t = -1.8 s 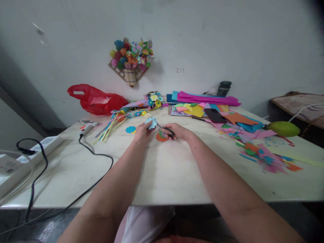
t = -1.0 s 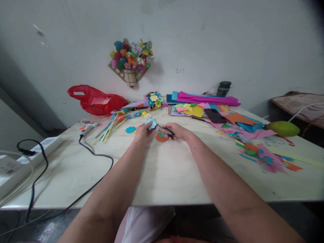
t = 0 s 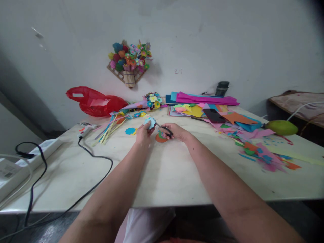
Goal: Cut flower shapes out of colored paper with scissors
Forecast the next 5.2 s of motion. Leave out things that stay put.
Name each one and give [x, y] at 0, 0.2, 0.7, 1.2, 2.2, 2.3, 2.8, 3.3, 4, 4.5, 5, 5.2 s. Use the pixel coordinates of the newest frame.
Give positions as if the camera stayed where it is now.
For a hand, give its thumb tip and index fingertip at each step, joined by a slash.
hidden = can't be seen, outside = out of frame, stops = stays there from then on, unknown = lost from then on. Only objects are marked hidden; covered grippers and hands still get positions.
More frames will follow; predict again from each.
black-handled scissors: [162, 128] [161, 128] [160, 127] [160, 127] [159, 125] [159, 125] [159, 125] [158, 126] [159, 125] [166, 122] stops
light blue paper flower: [150, 124] [149, 123] [150, 123] [150, 123] [151, 123] [152, 123] [153, 123] [152, 123] [152, 123] [156, 124] [162, 131] [162, 130]
left hand: [151, 122]/[150, 121] [150, 121]/[149, 121] [150, 121]/[149, 122] [151, 120]/[150, 124] [152, 122]/[148, 124] [152, 122]/[148, 125] [153, 123]/[150, 125] [153, 123]/[150, 126] [152, 122]/[149, 125] [155, 124]/[152, 125] [162, 129]/[158, 131] [162, 129]/[158, 130]
right hand: [160, 129]/[160, 131] [159, 129]/[160, 131] [159, 127]/[160, 130] [157, 128]/[158, 129] [157, 125]/[158, 129] [157, 124]/[158, 129] [157, 124]/[158, 129] [156, 123]/[156, 127] [155, 125]/[155, 127] [160, 123]/[163, 123] [163, 126]/[164, 121] [162, 125]/[164, 120]

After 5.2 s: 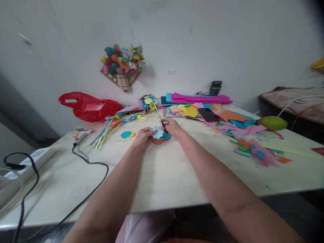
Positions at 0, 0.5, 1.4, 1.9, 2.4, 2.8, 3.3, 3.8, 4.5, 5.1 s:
black-handled scissors: [162, 122] [160, 119] [161, 122] [162, 121] [164, 119] [165, 121] [163, 126] [161, 129] stops
light blue paper flower: [157, 132] [154, 129] [159, 133] [156, 130] [157, 129] [154, 127] [148, 124] stops
left hand: [157, 131]/[154, 133] [155, 128]/[152, 129] [160, 132]/[157, 133] [158, 129]/[155, 130] [158, 129]/[156, 130] [155, 127]/[153, 129] [149, 124]/[148, 125] [148, 124]/[147, 124] [148, 124]/[146, 126] [148, 124]/[145, 128]

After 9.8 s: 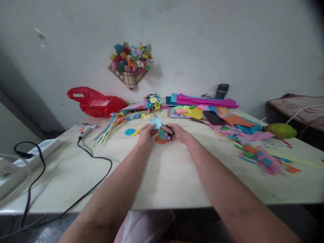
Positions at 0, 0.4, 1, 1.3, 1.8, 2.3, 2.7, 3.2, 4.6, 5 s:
black-handled scissors: [164, 126] [163, 126] [164, 127] [163, 127] [163, 127] [167, 122] [167, 121] [168, 121] [169, 122] [167, 124]
light blue paper flower: [156, 124] [157, 123] [156, 124] [155, 124] [156, 124] [161, 128] [162, 130] [160, 126] [159, 126] [165, 134]
left hand: [156, 125]/[152, 128] [157, 125]/[154, 128] [156, 124]/[152, 128] [155, 124]/[152, 127] [155, 124]/[152, 127] [160, 129]/[157, 131] [161, 130]/[158, 132] [158, 127]/[155, 128] [158, 127]/[155, 129] [164, 134]/[161, 135]
right hand: [162, 127]/[165, 131] [162, 127]/[165, 131] [161, 128]/[164, 131] [161, 129]/[164, 132] [162, 129]/[164, 131] [164, 128]/[165, 122] [163, 128]/[164, 120] [167, 122]/[165, 125] [165, 124]/[166, 124] [165, 131]/[165, 123]

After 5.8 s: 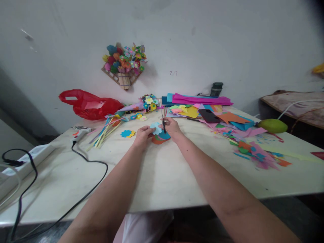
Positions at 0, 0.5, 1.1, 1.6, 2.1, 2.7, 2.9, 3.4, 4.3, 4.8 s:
black-handled scissors: [164, 122] [166, 122] [164, 127] stops
left hand: [156, 128]/[152, 131] [154, 127]/[149, 130] [152, 126]/[146, 130] stops
right hand: [159, 125]/[161, 120] [162, 124]/[163, 123] [164, 127]/[163, 132] [163, 130]/[166, 134] stops

